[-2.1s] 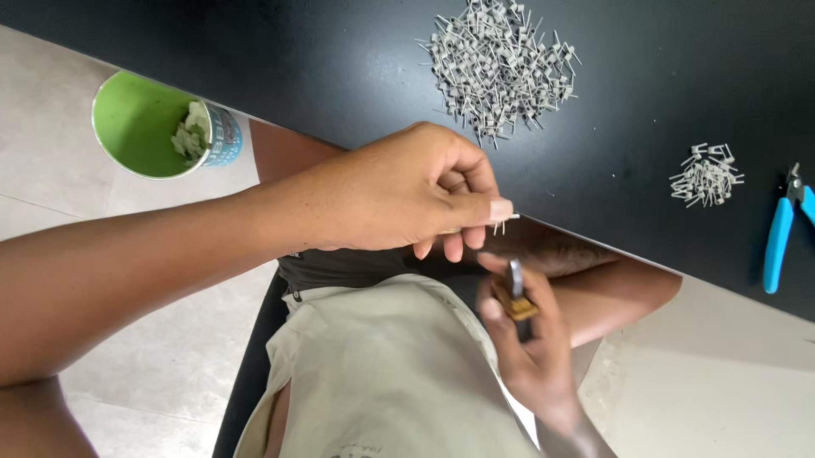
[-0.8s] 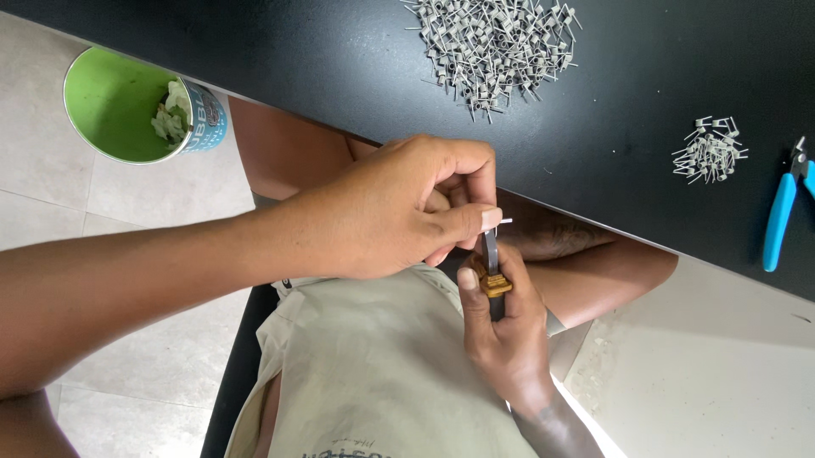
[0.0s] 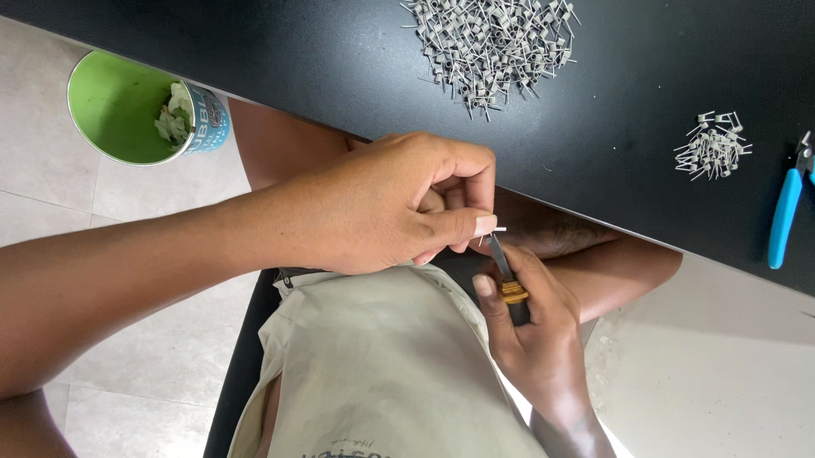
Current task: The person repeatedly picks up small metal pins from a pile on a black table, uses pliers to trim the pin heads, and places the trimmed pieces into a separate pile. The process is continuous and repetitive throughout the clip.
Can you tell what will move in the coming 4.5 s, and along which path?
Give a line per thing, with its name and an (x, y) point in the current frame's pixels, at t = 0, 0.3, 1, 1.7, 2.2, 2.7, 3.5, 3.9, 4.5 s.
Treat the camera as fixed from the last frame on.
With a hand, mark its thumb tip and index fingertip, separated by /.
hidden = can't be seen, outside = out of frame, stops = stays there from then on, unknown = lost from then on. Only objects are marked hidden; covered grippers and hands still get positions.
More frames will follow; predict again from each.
yellow-handled pliers: (511, 285) (613, 288) (660, 247) (561, 117) (591, 136) (707, 234) (655, 265) (540, 258) (540, 268)
yellow-handled metal rod tool: (471, 230) (512, 233) (546, 299) (487, 321) (479, 314) (517, 230) (528, 212) (504, 203) (497, 215)
small coiled metal pin: (486, 234) (522, 237) (609, 162) hidden hidden hidden hidden hidden hidden
small coiled metal pin: hidden hidden hidden hidden hidden (648, 183) (577, 202) (535, 195) (532, 214)
left hand: (496, 226)/(467, 235) (538, 222)/(509, 236) (585, 302)/(565, 326) (519, 336)/(506, 360) (514, 330)/(500, 353) (560, 254)/(557, 250) (556, 229)/(572, 194) (524, 210)/(531, 199) (544, 205)/(522, 206)
right hand: (485, 278)/(481, 243) (566, 283)/(563, 239) (633, 205)/(651, 229) (529, 90)/(551, 82) (571, 108)/(581, 114) (614, 171)/(627, 150) (621, 257)/(694, 247) (521, 244)/(533, 198) (507, 259)/(500, 240)

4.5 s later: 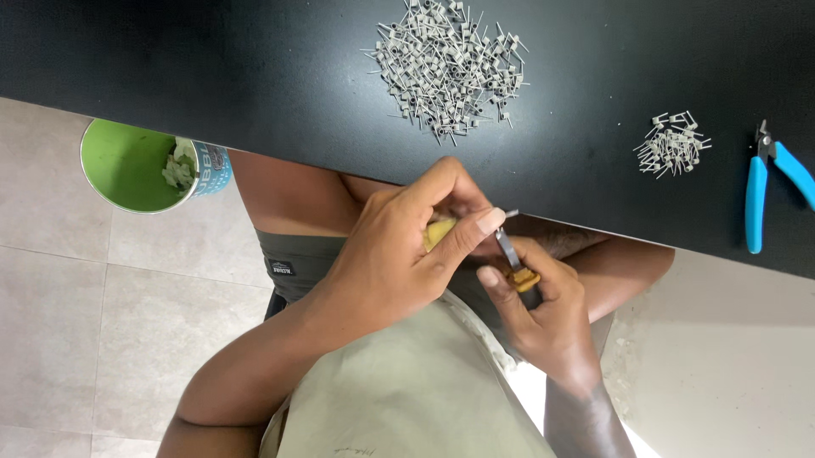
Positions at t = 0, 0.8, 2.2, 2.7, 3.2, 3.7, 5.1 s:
yellow-handled pliers: (520, 272) (579, 369) (544, 281) (538, 279) (549, 276) (554, 268) (544, 290)
yellow-handled metal rod tool: (461, 228) (466, 384) (505, 238) (499, 237) (496, 242) (488, 252) (477, 251)
small coiled metal pin: (500, 223) hidden (522, 229) (519, 228) (515, 232) (516, 233) (484, 257)
left hand: (497, 215)/(485, 218) (494, 392)/(474, 427) (520, 226)/(514, 248) (515, 226)/(512, 243) (512, 212)/(496, 266) (518, 211)/(503, 285) (468, 249)/(478, 241)
right hand: (487, 267)/(481, 249) (542, 364)/(515, 324) (516, 267)/(514, 232) (507, 266)/(509, 232) (521, 259)/(518, 238) (525, 256)/(517, 239) (576, 253)/(526, 222)

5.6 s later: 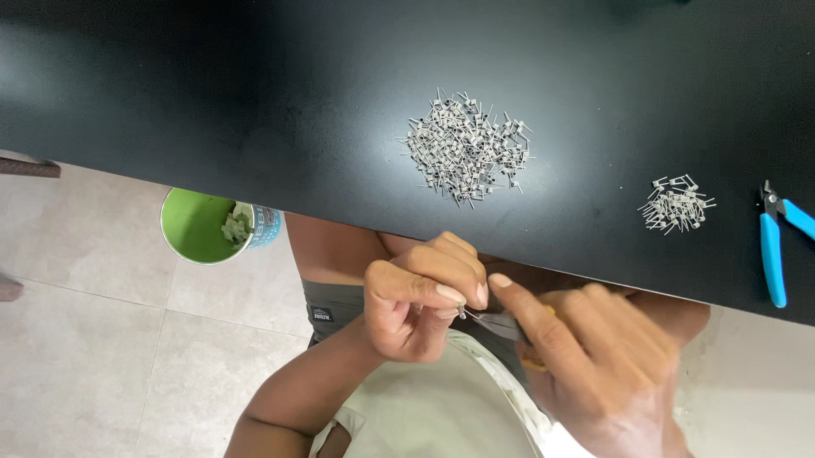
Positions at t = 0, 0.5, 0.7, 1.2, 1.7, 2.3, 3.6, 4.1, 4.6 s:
yellow-handled pliers: (526, 340) (537, 321) (537, 321) (554, 339) (520, 358) (516, 352) (516, 380) (591, 366) (499, 329)
yellow-handled metal rod tool: (456, 305) (464, 318) (464, 318) (462, 325) (465, 328) (461, 323) (444, 380) (460, 275) (473, 278)
small coiled metal pin: (463, 312) (473, 323) (474, 323) (469, 330) (470, 334) (468, 331) (448, 387) (480, 281) (495, 279)
left hand: (445, 298)/(454, 304) (454, 313)/(469, 319) (455, 312)/(466, 318) (460, 318)/(469, 325) (463, 324)/(461, 329) (455, 316)/(456, 324) (444, 370)/(444, 368) (479, 281)/(477, 292) (497, 270)/(475, 289)
right hand: (556, 300)/(506, 276) (529, 298)/(498, 271) (530, 297)/(497, 273) (557, 330)/(525, 282) (533, 333)/(498, 297) (532, 329)/(494, 294) (518, 334)/(494, 330) (557, 373)/(552, 329) (477, 336)/(477, 305)

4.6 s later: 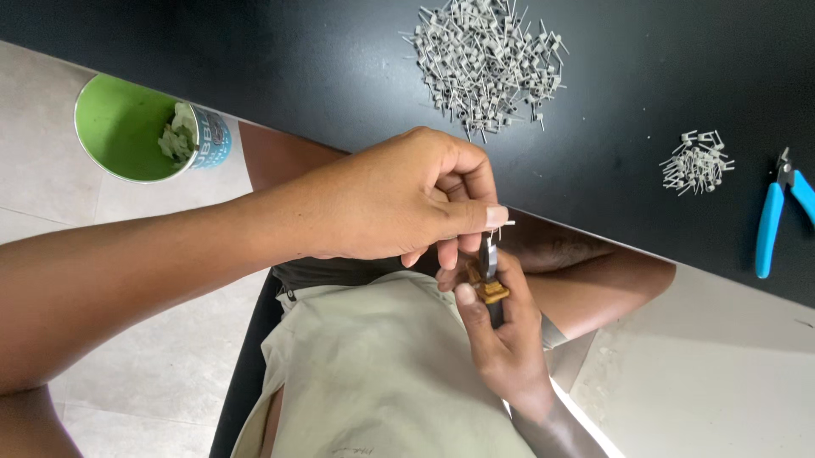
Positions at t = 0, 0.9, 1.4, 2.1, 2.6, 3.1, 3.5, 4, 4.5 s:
yellow-handled pliers: (490, 284) (489, 283) (490, 289) (655, 309) (618, 246) (593, 163) (671, 214) (671, 282) (590, 281)
yellow-handled metal rod tool: (479, 225) (473, 228) (466, 236) (594, 186) (536, 326) (493, 343) (510, 272) (539, 252) (499, 224)
small coiled metal pin: (497, 228) (491, 230) (481, 239) (594, 192) (601, 172) hidden hidden hidden hidden
small coiled metal pin: hidden hidden hidden hidden hidden hidden hidden (589, 239) (534, 211)
left hand: (509, 218)/(480, 239) (494, 220)/(471, 232) (488, 229)/(465, 237) (574, 168)/(573, 198) (591, 342)/(544, 347) (529, 367)/(508, 380) (540, 304)/(548, 295) (562, 275)/(600, 228) (521, 243)/(532, 207)
right hand: (466, 290)/(466, 255) (466, 281)/(470, 248) (467, 290)/(468, 251) (619, 304)/(626, 258) (611, 205)/(628, 186) (580, 126)/(576, 118) (609, 162)/(617, 164) (585, 238)/(608, 238) (563, 277)/(608, 259)

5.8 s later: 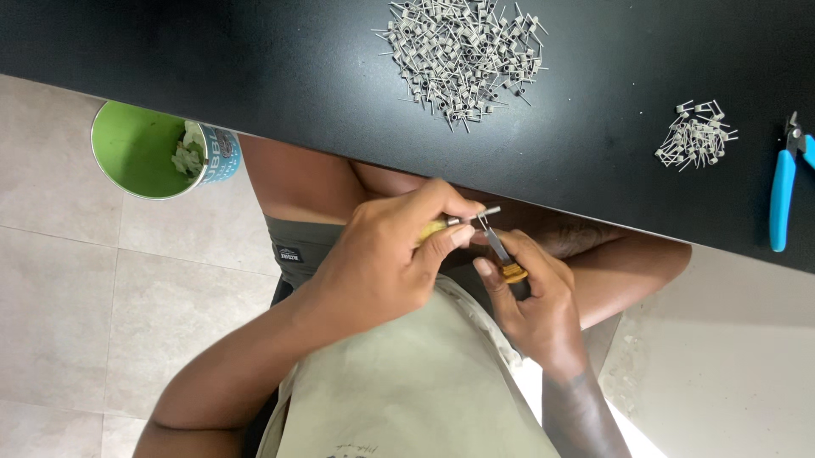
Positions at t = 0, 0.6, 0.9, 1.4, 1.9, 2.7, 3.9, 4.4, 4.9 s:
yellow-handled pliers: (509, 266) (510, 264) (515, 277) (524, 289) (555, 345) (548, 274) (555, 269) (550, 265) (556, 257)
yellow-handled metal rod tool: (451, 224) (463, 230) (450, 235) (454, 241) (475, 366) (494, 234) (485, 255) (483, 245) (493, 227)
small coiled metal pin: (483, 216) (488, 222) (489, 232) (494, 242) (483, 372) (522, 222) (515, 234) (506, 221) (506, 210)
left hand: (463, 223)/(464, 217) (473, 229)/(479, 236) (479, 222)/(455, 243) (484, 229)/(480, 254) (496, 368)/(460, 403) (510, 226)/(519, 247) (512, 209)/(499, 271) (503, 208)/(494, 249) (495, 224)/(499, 212)
right hand: (482, 258)/(477, 233) (476, 259)/(476, 242) (481, 271)/(480, 249) (502, 279)/(498, 253) (560, 329)/(518, 307) (522, 268)/(523, 234) (524, 256)/(525, 237) (529, 250)/(522, 231) (556, 241)/(534, 223)

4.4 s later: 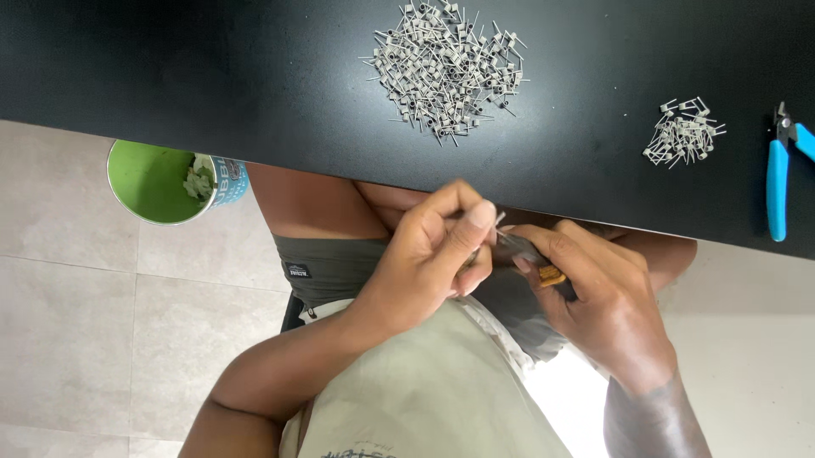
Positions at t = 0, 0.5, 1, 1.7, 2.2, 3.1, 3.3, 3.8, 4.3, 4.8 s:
yellow-handled pliers: (542, 267) (549, 259) (544, 277) (511, 301) (516, 282) (531, 320) (511, 323) (503, 321) (506, 329) (504, 354)
yellow-handled metal rod tool: (472, 252) (480, 234) (474, 242) (431, 271) (441, 283) (447, 301) (447, 302) (447, 300) (434, 315) (425, 362)
small coiled metal pin: (495, 226) (495, 216) (485, 241) (444, 274) (454, 286) (454, 308) (454, 304) (454, 302) (438, 321) (432, 367)
left hand: (488, 215)/(484, 255) (482, 231)/(487, 218) (464, 240)/(462, 232) (415, 265)/(412, 267) (438, 271)/(445, 279) (442, 298)/(441, 299) (445, 297)/(444, 301) (445, 284)/(436, 294) (428, 298)/(425, 303) (427, 352)/(428, 349)
right hand: (522, 253)/(513, 235) (549, 243)/(524, 227) (525, 270)/(523, 221) (533, 261)/(488, 232) (519, 251)/(481, 228) (531, 280)/(510, 251) (516, 287)/(489, 261) (515, 284)/(481, 258) (504, 305)/(481, 271) (504, 308)/(479, 306)

